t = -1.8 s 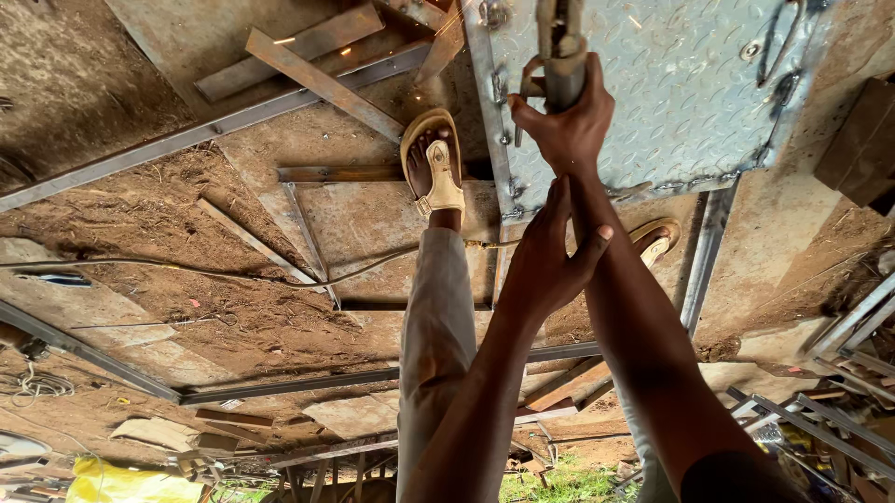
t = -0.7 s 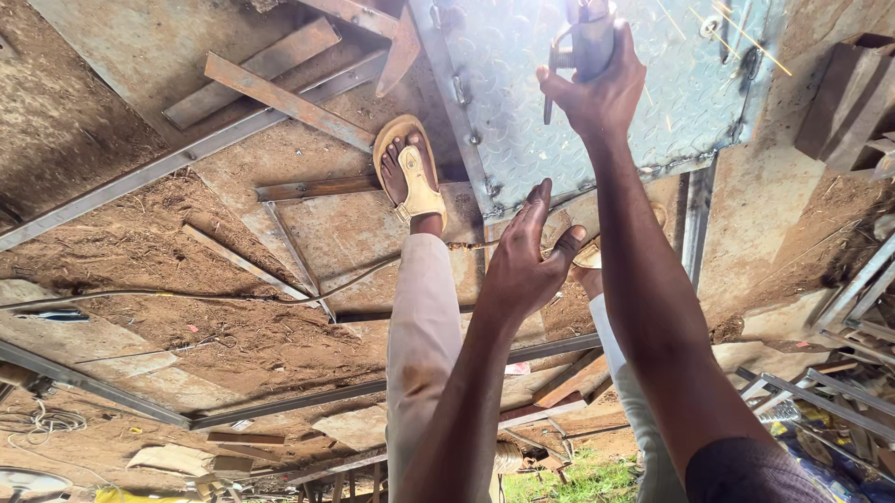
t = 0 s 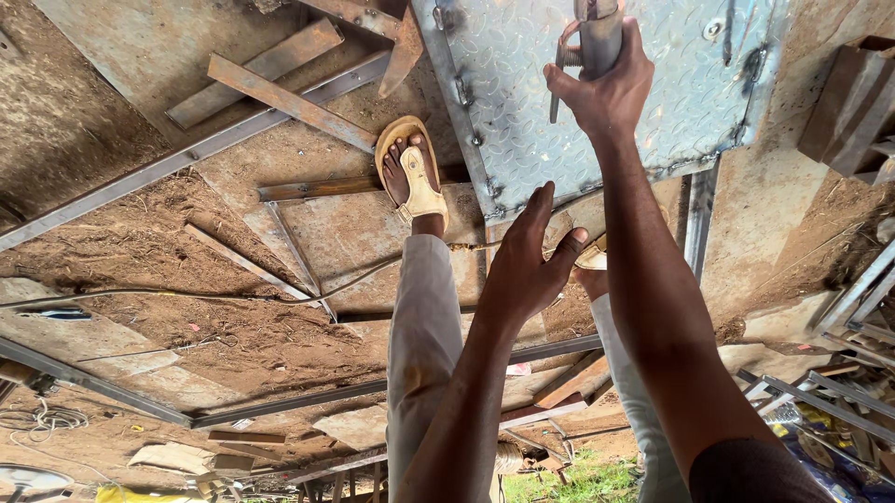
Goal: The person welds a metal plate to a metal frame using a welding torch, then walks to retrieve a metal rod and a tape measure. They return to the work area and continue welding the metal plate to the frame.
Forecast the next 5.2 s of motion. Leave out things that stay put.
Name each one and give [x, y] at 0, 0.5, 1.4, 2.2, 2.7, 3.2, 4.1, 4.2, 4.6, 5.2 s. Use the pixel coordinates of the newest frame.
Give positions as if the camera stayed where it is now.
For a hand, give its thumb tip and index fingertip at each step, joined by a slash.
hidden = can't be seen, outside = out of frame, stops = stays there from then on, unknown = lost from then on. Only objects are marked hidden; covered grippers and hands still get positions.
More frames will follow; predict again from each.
welding torch (electrode holder): [598, 39] [603, 34] [607, 32] [615, 25] [616, 25] [620, 26] [621, 24] [621, 25] [623, 23] [626, 18]
right hand: [553, 67]/[600, 31] [556, 63]/[603, 33] [557, 58]/[603, 17] [566, 54]/[608, 13] [563, 50]/[608, 8] [572, 51]/[613, 4] [571, 52]/[614, 2] [573, 47]/outside [573, 49]/[617, 1] [577, 45]/outside

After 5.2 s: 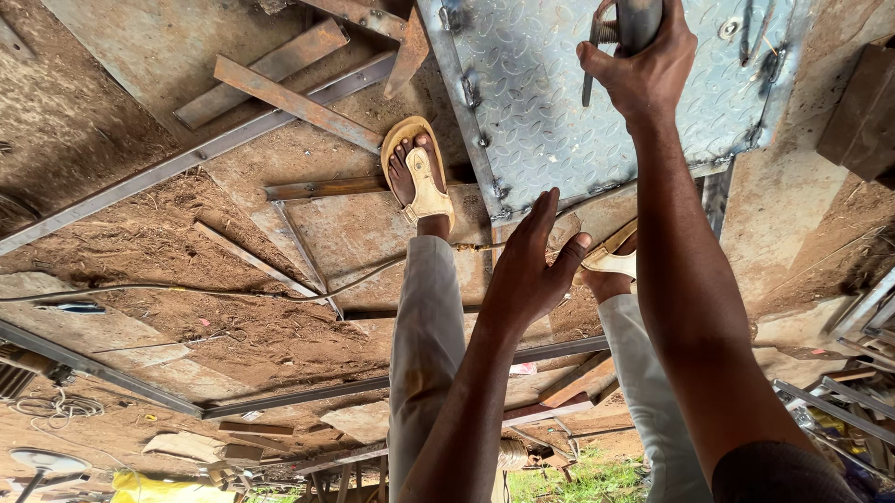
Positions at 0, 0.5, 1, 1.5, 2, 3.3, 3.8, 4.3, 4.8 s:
welding torch (electrode holder): [638, 18] [638, 17] [638, 16] [643, 16] [641, 14] outside outside outside outside
right hand: [586, 46]/outside [588, 47]/outside [587, 48]/[632, 2] [593, 44]/outside [589, 43]/outside outside outside outside outside

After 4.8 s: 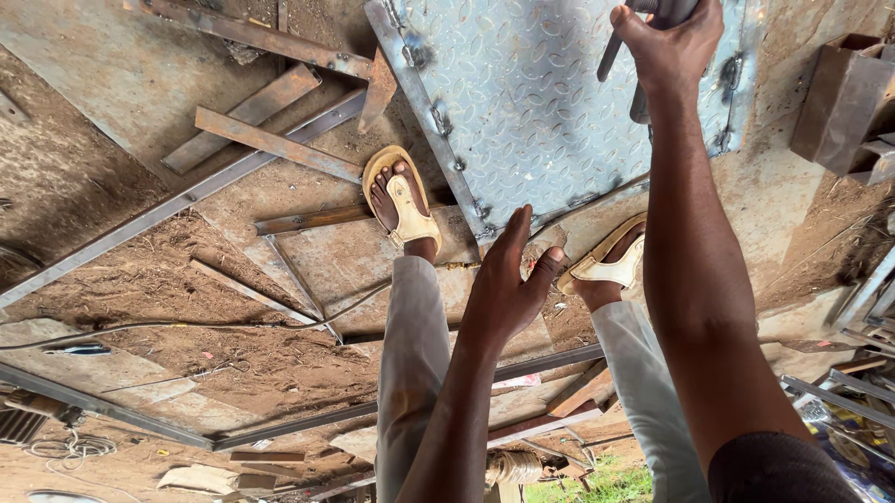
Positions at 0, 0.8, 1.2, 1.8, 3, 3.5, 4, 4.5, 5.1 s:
welding torch (electrode holder): [671, 11] [677, 7] [680, 5] [681, 4] [685, 0] outside outside stops
right hand: [623, 13]/outside [628, 9]/outside outside/[657, 2] [630, 6]/outside outside outside outside stops

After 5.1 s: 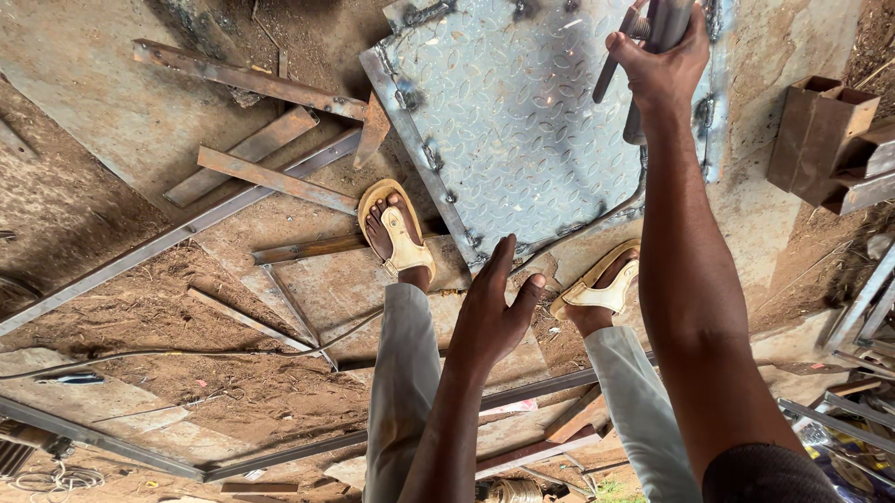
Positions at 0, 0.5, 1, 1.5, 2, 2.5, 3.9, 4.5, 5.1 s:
welding torch (electrode holder): [667, 28] [669, 26] [670, 25] [673, 24] [672, 22] [672, 23] [685, 21] [685, 26] [680, 27]
right hand: [612, 37]/[661, 5] [616, 37]/[660, 8] [617, 34]/[660, 7] [622, 36]/[664, 11] [621, 29]/outside [624, 31]/outside [643, 23]/outside outside/[675, 13] outside/[665, 18]

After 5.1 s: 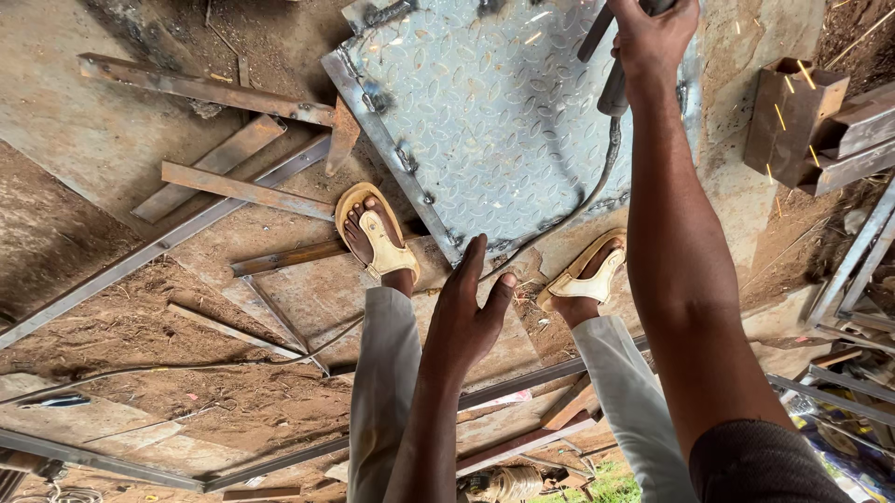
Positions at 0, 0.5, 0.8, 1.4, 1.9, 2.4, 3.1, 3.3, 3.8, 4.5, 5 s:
welding torch (electrode holder): [649, 14] [651, 13] [653, 11] [654, 12] [650, 13] [643, 27] [642, 25] [642, 26] [636, 44] [620, 86] [619, 84]

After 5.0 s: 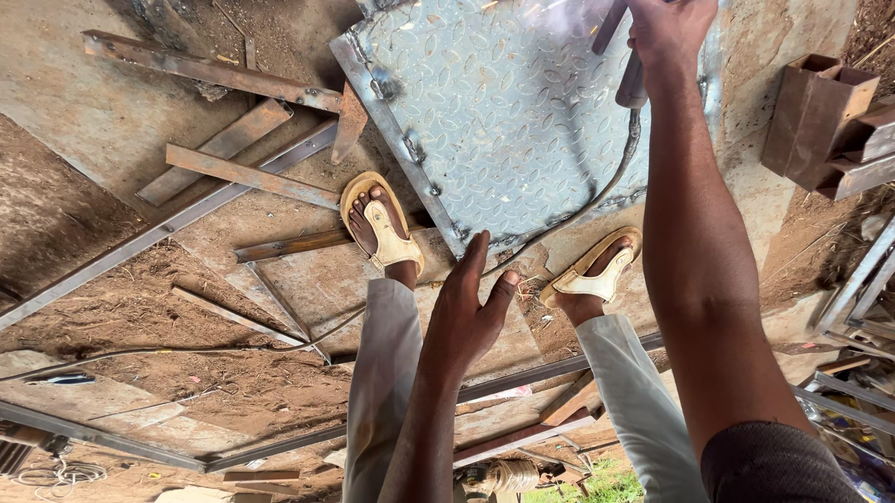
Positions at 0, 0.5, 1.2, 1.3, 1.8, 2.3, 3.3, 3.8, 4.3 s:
welding torch (electrode holder): [636, 77] [637, 78] [626, 68] [637, 35] [566, 55] [578, 37] stops
right hand: outside/[646, 1] outside/[638, 5] outside outside [524, 49]/[557, 32] [536, 34]/[574, 5] [538, 30]/[573, 9] [540, 36]/[570, 4] [543, 27]/[563, 23]

